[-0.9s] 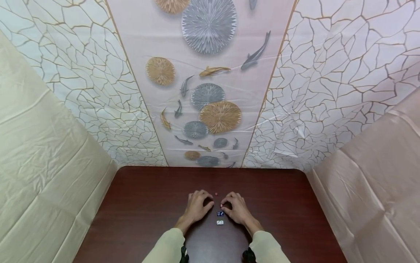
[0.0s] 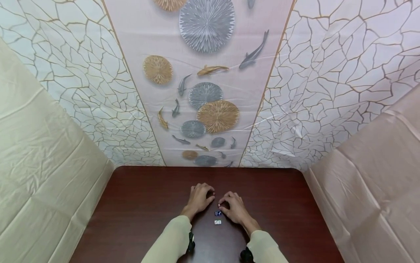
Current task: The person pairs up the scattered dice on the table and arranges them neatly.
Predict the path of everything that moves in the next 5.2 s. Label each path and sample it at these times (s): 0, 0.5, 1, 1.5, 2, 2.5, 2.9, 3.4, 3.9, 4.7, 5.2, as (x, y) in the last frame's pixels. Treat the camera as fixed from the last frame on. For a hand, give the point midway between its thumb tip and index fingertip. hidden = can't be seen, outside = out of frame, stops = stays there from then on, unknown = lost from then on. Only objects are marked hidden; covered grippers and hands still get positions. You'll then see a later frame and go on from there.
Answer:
small red die: (213, 193) (213, 193) (213, 194) (214, 201) (215, 205) stops
left hand: (219, 193) (218, 193) (218, 194) (218, 199) (219, 204) (220, 205) (221, 205) (221, 205) (221, 205) (218, 204) (213, 205)

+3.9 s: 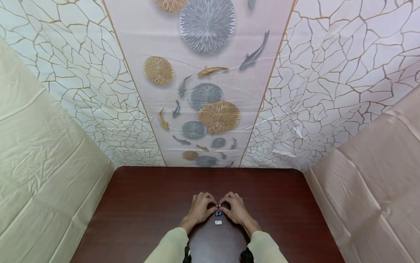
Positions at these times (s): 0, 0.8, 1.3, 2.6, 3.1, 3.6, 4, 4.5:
left hand: (221, 205) (219, 204) (213, 206) (196, 208) (195, 209) (194, 209) (198, 212) (232, 242)
right hand: (224, 205) (225, 204) (232, 203) (241, 206) stops

